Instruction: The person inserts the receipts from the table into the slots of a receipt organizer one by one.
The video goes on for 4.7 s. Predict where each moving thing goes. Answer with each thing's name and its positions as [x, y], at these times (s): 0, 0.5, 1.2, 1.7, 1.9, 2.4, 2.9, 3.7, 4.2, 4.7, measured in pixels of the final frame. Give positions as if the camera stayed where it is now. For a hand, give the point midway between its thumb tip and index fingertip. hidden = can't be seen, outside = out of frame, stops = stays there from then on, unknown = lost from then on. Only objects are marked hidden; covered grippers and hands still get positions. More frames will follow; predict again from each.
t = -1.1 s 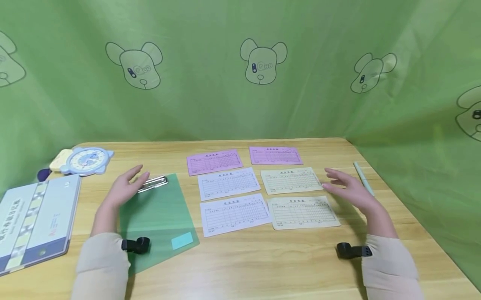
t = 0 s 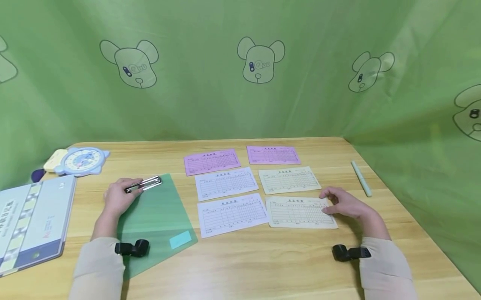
cream receipt: [301, 212] [301, 210] [302, 211] [302, 211] [304, 209] [314, 198] [274, 184] [195, 193] [173, 202] [157, 202]
translucent green clipboard: [154, 220] [154, 220] [154, 219] [154, 220] [154, 219] [155, 220] [155, 220] [155, 221] [157, 230] [157, 226]
right hand: [332, 204] [333, 204] [332, 204] [333, 202] [334, 195] [345, 188] [310, 175] [232, 178] [209, 185] [196, 188]

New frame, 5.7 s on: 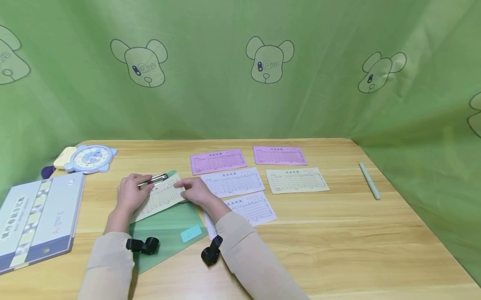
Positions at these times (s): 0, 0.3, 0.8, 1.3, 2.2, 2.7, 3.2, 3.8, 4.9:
cream receipt: [159, 197] [159, 197] [156, 193] [151, 191] stops
white receipt: [247, 210] [247, 210] [247, 210] [247, 210] [247, 210] [247, 210] [247, 210] [247, 210] [237, 214]
right hand: [191, 190] [191, 190] [191, 189] [189, 186] [188, 184] [198, 181] [233, 178] [273, 187] [272, 204]

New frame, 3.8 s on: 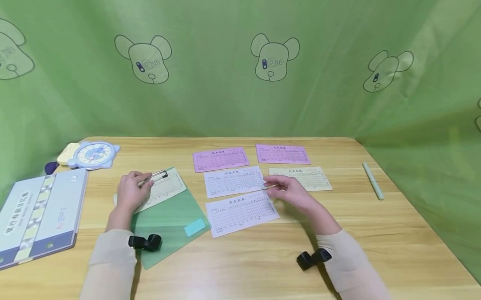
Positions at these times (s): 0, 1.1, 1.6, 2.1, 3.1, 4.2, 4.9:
white receipt: [241, 213] [242, 214] [242, 216] [243, 216] [234, 203] [168, 202] [161, 198]
translucent green clipboard: [165, 214] [165, 215] [166, 214] [166, 214] [165, 215] [168, 225] [167, 218]
right hand: [276, 186] [275, 203] [275, 201] [274, 201] [273, 183] [209, 187] [198, 188]

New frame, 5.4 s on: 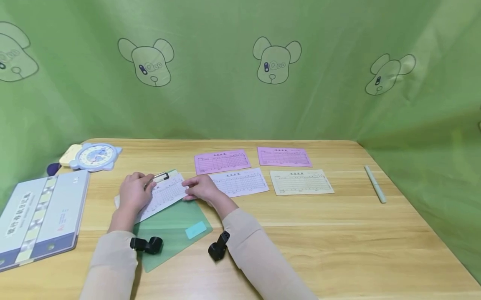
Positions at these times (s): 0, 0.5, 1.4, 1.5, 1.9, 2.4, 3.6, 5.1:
right hand: [196, 189] [194, 185] [193, 183] [195, 183] [211, 178] [261, 165] [334, 168] [331, 176]

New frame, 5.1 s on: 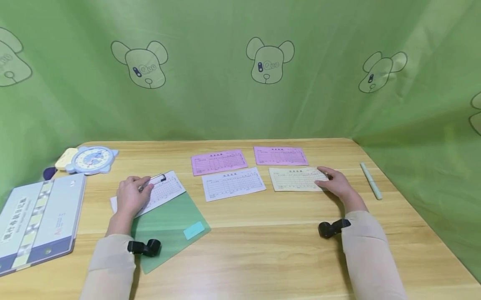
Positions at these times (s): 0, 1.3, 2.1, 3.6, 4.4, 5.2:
cream receipt: [298, 179] [304, 179] [262, 165] [166, 203] [160, 200] [152, 194]
right hand: [328, 174] [337, 176] [297, 163] [204, 187] [195, 189] [190, 184]

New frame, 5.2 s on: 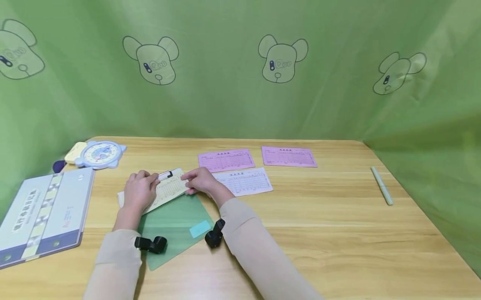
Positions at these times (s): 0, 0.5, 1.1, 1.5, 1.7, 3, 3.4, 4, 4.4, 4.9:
right hand: [196, 182] [195, 181] [199, 184] [209, 183] [220, 180] [272, 176] [272, 176] [270, 177] [271, 175] [277, 178]

